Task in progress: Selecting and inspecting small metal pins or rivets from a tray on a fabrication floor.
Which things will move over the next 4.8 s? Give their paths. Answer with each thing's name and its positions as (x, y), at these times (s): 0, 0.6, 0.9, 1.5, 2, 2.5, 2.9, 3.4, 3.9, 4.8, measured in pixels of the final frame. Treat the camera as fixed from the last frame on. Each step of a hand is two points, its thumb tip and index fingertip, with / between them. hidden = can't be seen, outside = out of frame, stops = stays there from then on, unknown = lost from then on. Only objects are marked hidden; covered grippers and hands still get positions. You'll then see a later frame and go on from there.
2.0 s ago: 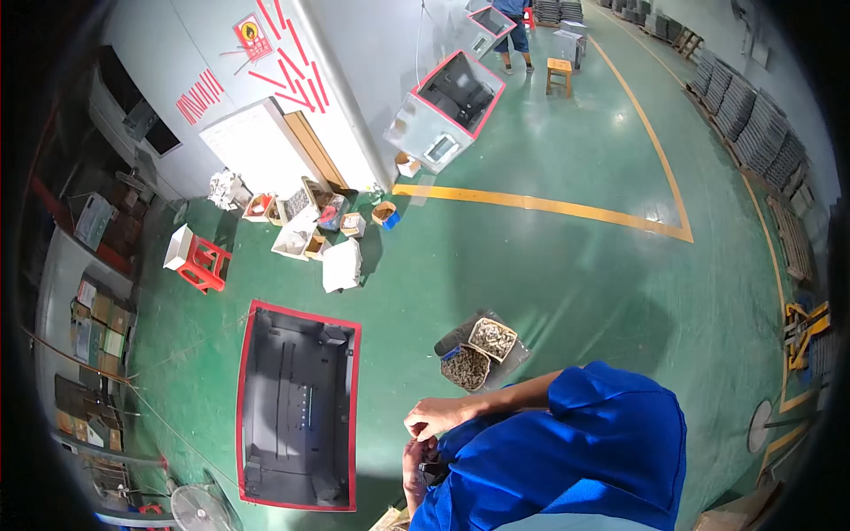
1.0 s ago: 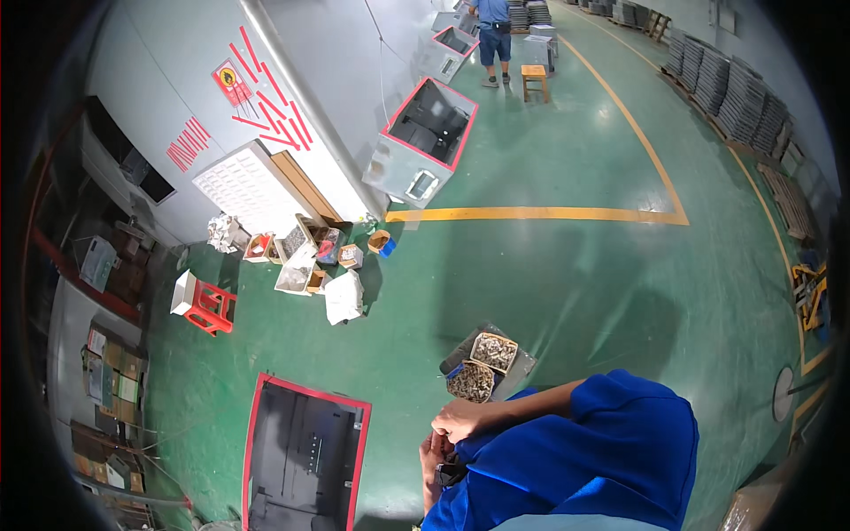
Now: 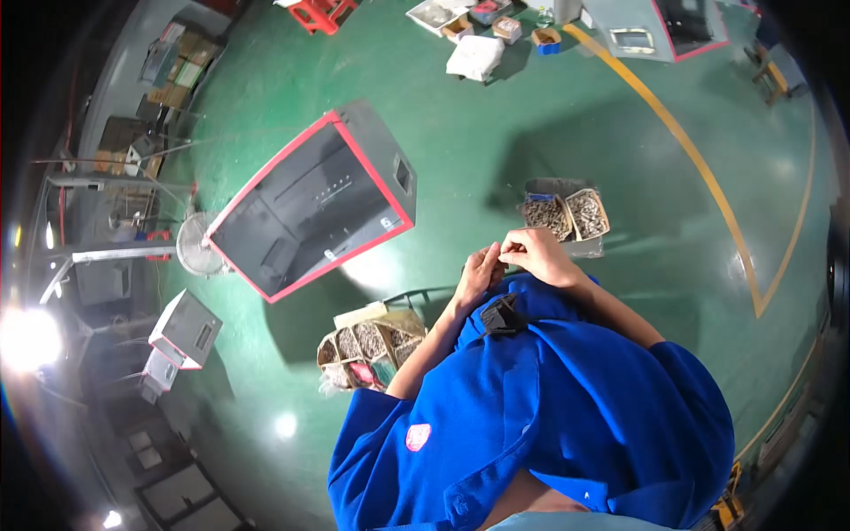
handful of small metal pins: (494, 273) (458, 261) (435, 244) (400, 223) (390, 166) (419, 71) (432, 30) (439, 11) (463, 4) outside
small metal pin: hidden hidden hidden (421, 144) (575, 22) (586, 5) (590, 8) (585, 19) (579, 22) (517, 1)
left hand: (493, 244)/(502, 264) (449, 243)/(463, 260) (434, 223)/(440, 228) (402, 200)/(405, 212) (389, 147)/(394, 157) (425, 57)/(427, 66) (443, 20)/(440, 29) (452, 5)/(446, 10) (478, 1)/(470, 5) outside
right hand: (503, 257)/(508, 252) (459, 247)/(460, 243) (436, 224)/(433, 222) (426, 145)/(428, 144) (580, 16)/(585, 18) (592, 7)/(595, 8) (589, 11)/(591, 13) (584, 20)/(585, 22) (580, 22)/(573, 24) (514, 2)/(513, 4)

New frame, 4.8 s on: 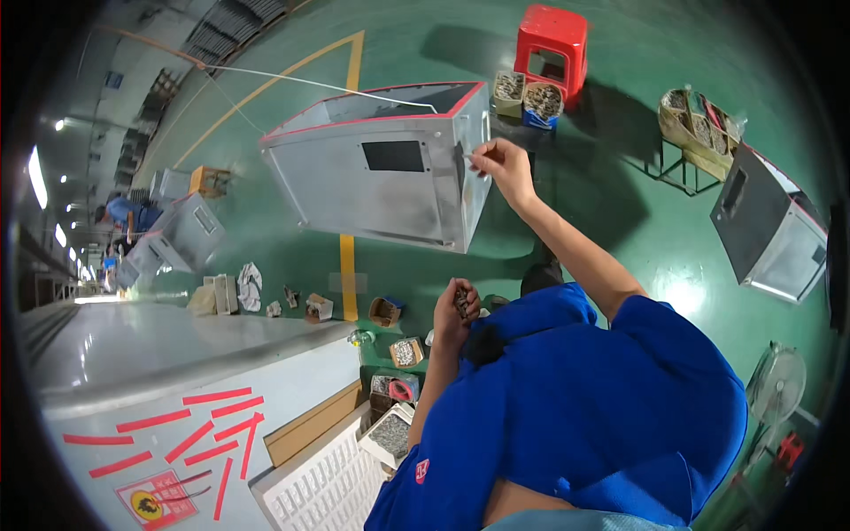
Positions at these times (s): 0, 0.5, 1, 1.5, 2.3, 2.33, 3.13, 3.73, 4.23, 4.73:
handful of small metal pins: (462, 301) (465, 309) (463, 302) (450, 307) (456, 315) (455, 315) (455, 326) (467, 329) (483, 340) (502, 344)
small metal pin: (469, 158) (485, 126) (492, 128) hidden hidden hidden hidden hidden hidden hidden
left hand: (453, 280)/(466, 288) (459, 286)/(468, 294) (455, 281)/(468, 287) (437, 289)/(451, 285) (441, 301)/(448, 299) (441, 300)/(448, 297) (439, 306)/(447, 299) (453, 310)/(463, 303) (470, 323)/(479, 313) (493, 319)/(504, 315)
right hand: (475, 157)/(477, 158) (490, 128)/(491, 130) (490, 127)/(499, 138) (448, 213)/(453, 223) (445, 321)/(439, 318) (446, 320)/(440, 317) (449, 330)/(440, 329) (462, 332)/(455, 332) (478, 349)/(470, 348) (506, 342)/(500, 341)

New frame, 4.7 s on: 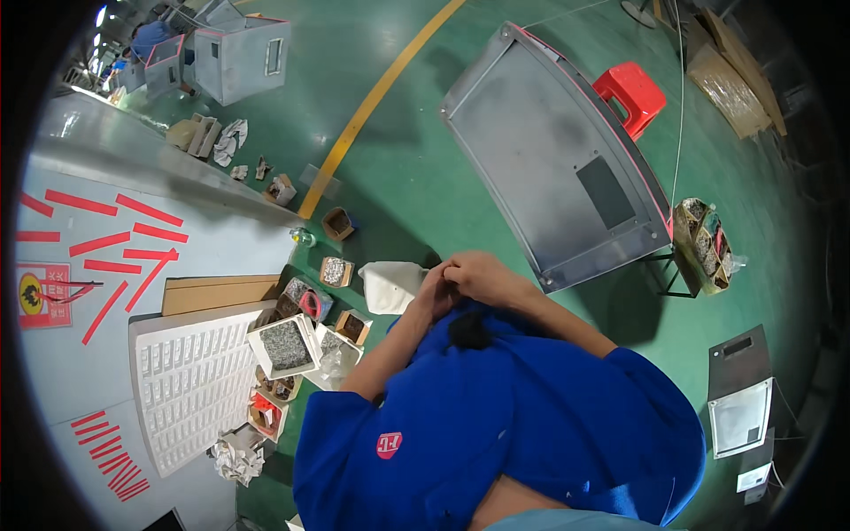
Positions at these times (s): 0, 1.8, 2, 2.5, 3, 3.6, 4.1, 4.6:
handful of small metal pins: (449, 287) (386, 147) (393, 150) (401, 157) (404, 155) (400, 163) (345, 145) (309, 148)
small metal pin: hidden (395, 134) (404, 140) (449, 127) (476, 119) (412, 160) (362, 109) (301, 45)
left hand: (453, 259)/(466, 261) (404, 129)/(395, 146) (409, 134)/(399, 150) (413, 147)/(421, 153) (416, 150)/(422, 154) (412, 153)/(417, 158) (354, 133)/(361, 134) (312, 134)/(323, 135)
right hand: (458, 282)/(453, 278) (396, 133)/(403, 135) (405, 138)/(410, 140) (452, 126)/(455, 125) (477, 119)/(479, 118) (414, 157)/(418, 158) (363, 106)/(368, 105) (302, 45)/(305, 45)

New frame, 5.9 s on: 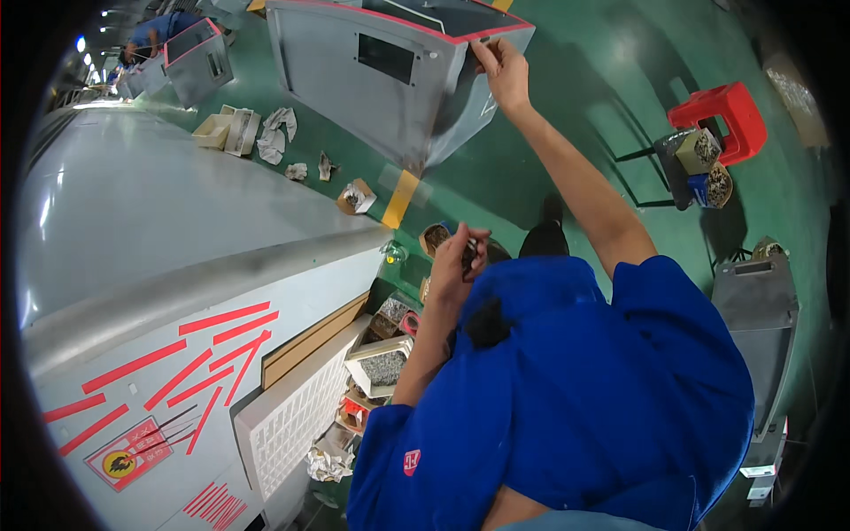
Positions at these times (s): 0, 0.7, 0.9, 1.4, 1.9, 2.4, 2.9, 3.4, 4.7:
handful of small metal pins: (469, 256) (502, 231) (503, 234) (525, 236) (533, 222) (521, 230) (517, 240) (501, 276) (536, 287)
small metal pin: hidden hidden hidden (534, 228) (609, 95) (611, 94) hidden hidden hidden
left hand: (458, 224)/(483, 234) (481, 197)/(513, 194) (485, 199)/(518, 193) (515, 200)/(544, 197) (518, 192)/(545, 196) (510, 201)/(535, 200) (507, 216)/(531, 211) (496, 242)/(522, 240) (542, 258)/(546, 264)
right hand: (476, 44)/(481, 53) (517, 222)/(515, 210) (528, 241)/(526, 227) (550, 241)/(549, 229) (607, 105)/(608, 101) (616, 100)/(615, 98) (662, 125)/(647, 137) (508, 279)/(502, 269) (557, 280)/(561, 270)

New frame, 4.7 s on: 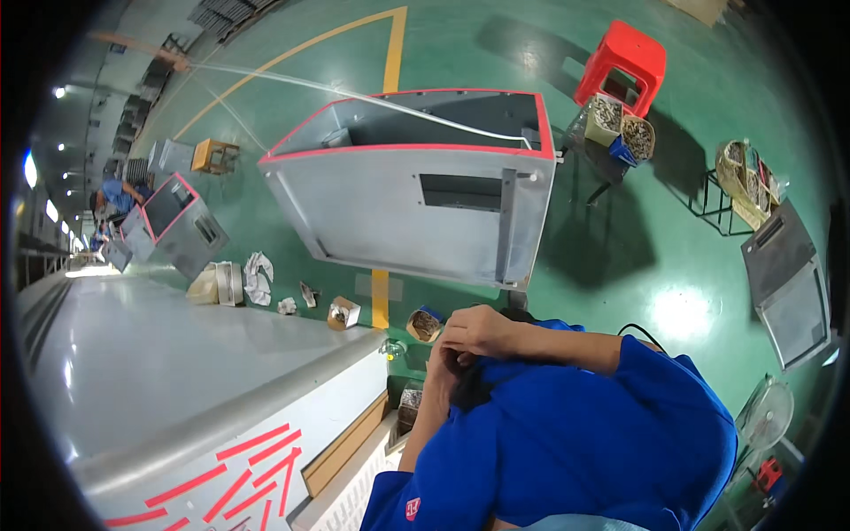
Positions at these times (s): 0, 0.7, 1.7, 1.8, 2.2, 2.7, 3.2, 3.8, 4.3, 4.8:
handful of small metal pins: (458, 356) (519, 342) (740, 300) (753, 284) (775, 223) (768, 158) (743, 119) (747, 123) (729, 126) (713, 74)
left hand: (454, 329)/(460, 333) (538, 327)/(542, 335) (750, 291)/(746, 301) (761, 278)/(757, 286) (781, 221)/(778, 228) (772, 151)/(765, 156) (742, 114)/(742, 116) (737, 107)/(743, 113) (716, 112)/(722, 114) (700, 65)/(703, 64)
right hand: (454, 351)/(452, 342) (537, 332)/(540, 326) (762, 302)/(767, 298) (768, 286)/(773, 282) (789, 224)/(791, 225) (778, 155)/(778, 154) (763, 106)/(761, 103) (742, 113)/(739, 106) (723, 109)/(719, 104) (700, 58)/(698, 58)

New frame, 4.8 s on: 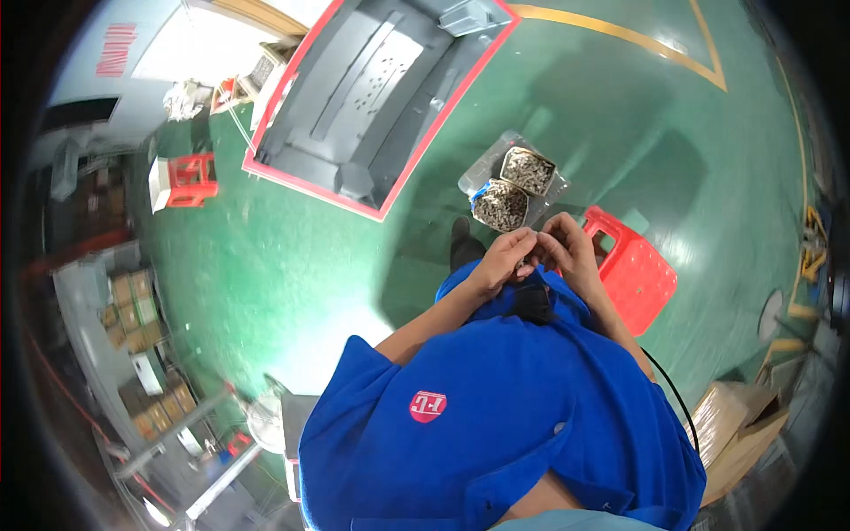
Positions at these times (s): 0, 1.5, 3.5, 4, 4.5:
handful of small metal pins: (522, 262) (515, 235) (615, 94) (648, 60) (623, 15)
small metal pin: hidden hidden hidden (654, 30) outside
left hand: (532, 234)/(540, 248) (514, 208)/(525, 221) (601, 74)/(610, 73) (636, 38)/(646, 49) outside/(620, 4)
right hand: (541, 235)/(544, 237) (522, 211)/(529, 211) (624, 62)/(619, 62) (658, 32)/(655, 31) outside

